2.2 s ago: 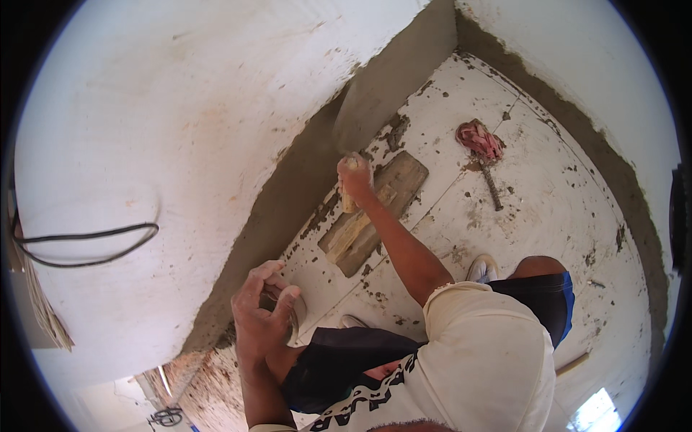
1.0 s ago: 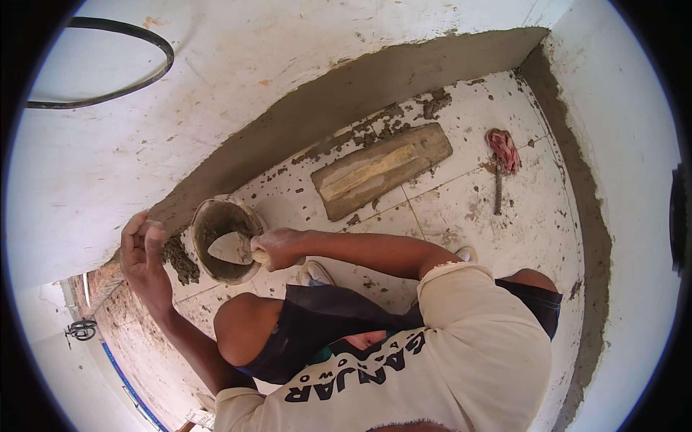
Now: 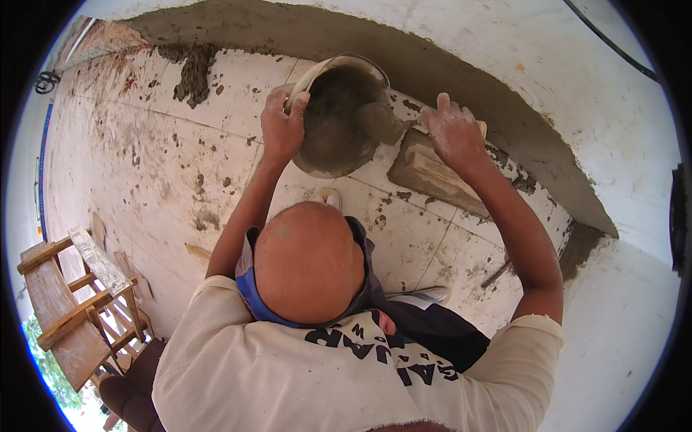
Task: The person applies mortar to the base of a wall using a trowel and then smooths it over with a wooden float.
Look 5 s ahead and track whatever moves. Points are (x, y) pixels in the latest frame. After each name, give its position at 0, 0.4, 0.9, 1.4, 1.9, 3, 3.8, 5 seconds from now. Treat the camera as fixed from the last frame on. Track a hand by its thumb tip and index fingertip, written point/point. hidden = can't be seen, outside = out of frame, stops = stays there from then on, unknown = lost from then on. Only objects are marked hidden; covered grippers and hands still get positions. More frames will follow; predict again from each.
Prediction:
pointed metal trowel with wooden handle: (398, 124) (362, 147) (384, 152) (517, 179) (531, 167) (504, 147) (305, 110) (312, 134)
rectangular wooden float: (443, 176) (443, 176) (443, 176) (443, 176) (443, 176) (443, 176) (443, 176) (494, 155)
white mortar bucket: (337, 117) (339, 117) (321, 109) (274, 110) (265, 111) (270, 111) (273, 110) (297, 114)
left hand: (305, 94)/(299, 90) (311, 95)/(306, 88) (272, 89)/(270, 89) (224, 115)/(231, 117) (220, 118)/(220, 125) (223, 117)/(225, 123) (227, 115)/(232, 118) (561, 51)/(589, 35)
right hand: (434, 126)/(432, 118) (395, 155)/(394, 146) (420, 185)/(422, 163) (523, 212)/(530, 202) (538, 193)/(545, 185) (513, 171)/(522, 160) (324, 144)/(329, 142) (498, 166)/(496, 170)

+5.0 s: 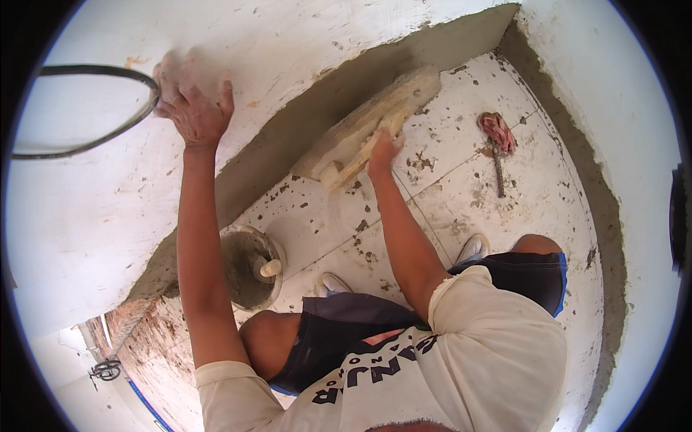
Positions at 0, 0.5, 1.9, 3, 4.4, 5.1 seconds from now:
rectangular wooden float: (368, 130) (343, 127) (298, 136) (346, 92) (438, 47) (436, 44)
left hand: (232, 72)/(199, 56) (228, 69)/(186, 60) (233, 63)/(187, 56) (230, 65)/(182, 60) outside outside
right hand: (384, 127)/(392, 127) (355, 123)/(354, 126) (305, 133)/(310, 131) (349, 91)/(355, 92) (444, 44)/(444, 57) (445, 40)/(449, 54)

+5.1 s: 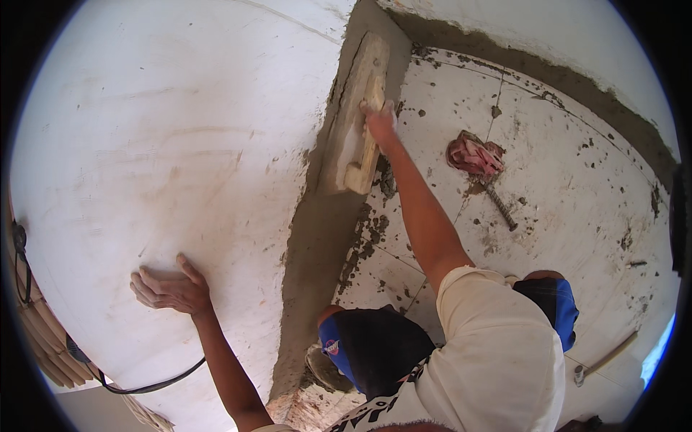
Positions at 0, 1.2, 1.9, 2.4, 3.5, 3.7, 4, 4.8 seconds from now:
rectangular wooden float: (358, 116) (307, 187) (377, 102) (306, 223) (314, 197) (361, 133) (363, 131) (362, 197)
left hand: (179, 251)/(141, 267) (186, 243)/(146, 258) (188, 244)/(147, 258) (190, 241)/(148, 256) (190, 241)/(147, 256) (197, 231)/(152, 246) (192, 237)/(149, 254) (191, 241)/(150, 255)
right hand: (359, 105)/(381, 103) (308, 190)/(328, 177) (377, 88)/(391, 90) (310, 227)/(326, 211) (312, 208)/(332, 194) (362, 124)/(393, 115) (365, 118)/(386, 117) (366, 190)/(390, 184)

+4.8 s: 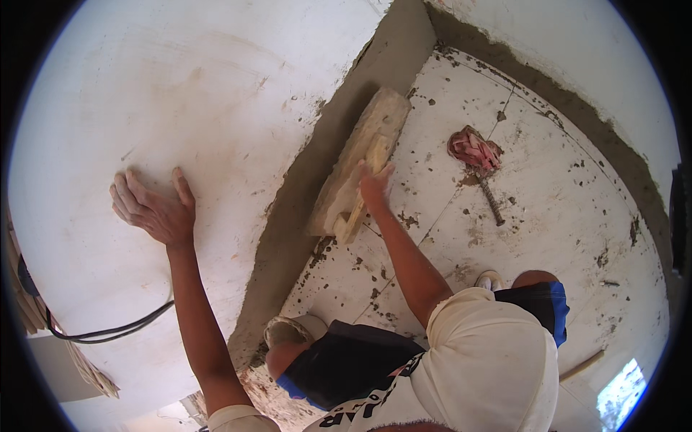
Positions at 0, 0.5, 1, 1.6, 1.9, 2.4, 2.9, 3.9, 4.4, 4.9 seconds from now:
rectangular wooden float: (360, 165) (425, 173) stops
left hand: (182, 159)/(133, 161) (188, 198)/(144, 205) (181, 224)/(145, 242) stops
right hand: (365, 158)/(388, 160) (420, 152)/(448, 152) (380, 75)/(386, 46) (385, 77)/(377, 50) (390, 71)/(388, 41) (385, 73)/(382, 43) (373, 89)/(373, 61) (385, 59)/(391, 36) (391, 60)/(391, 35) (330, 188)/(332, 176)

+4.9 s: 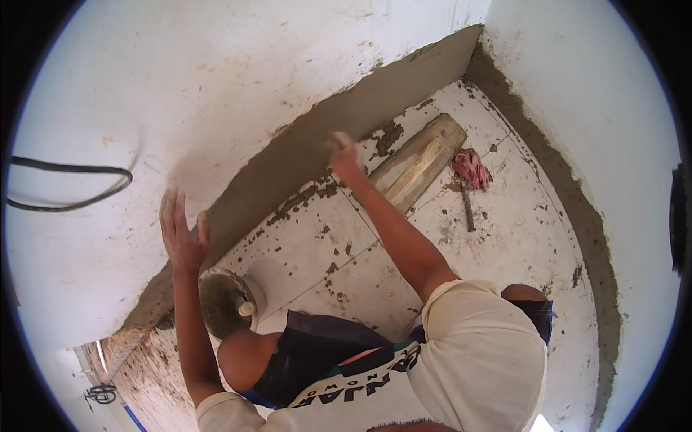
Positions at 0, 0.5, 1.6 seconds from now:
left hand: (192, 216)/(174, 196) (207, 319)/(213, 315) (212, 301)/(211, 295)
right hand: (323, 145)/(326, 137) (255, 298)/(249, 274) (252, 305)/(245, 298)

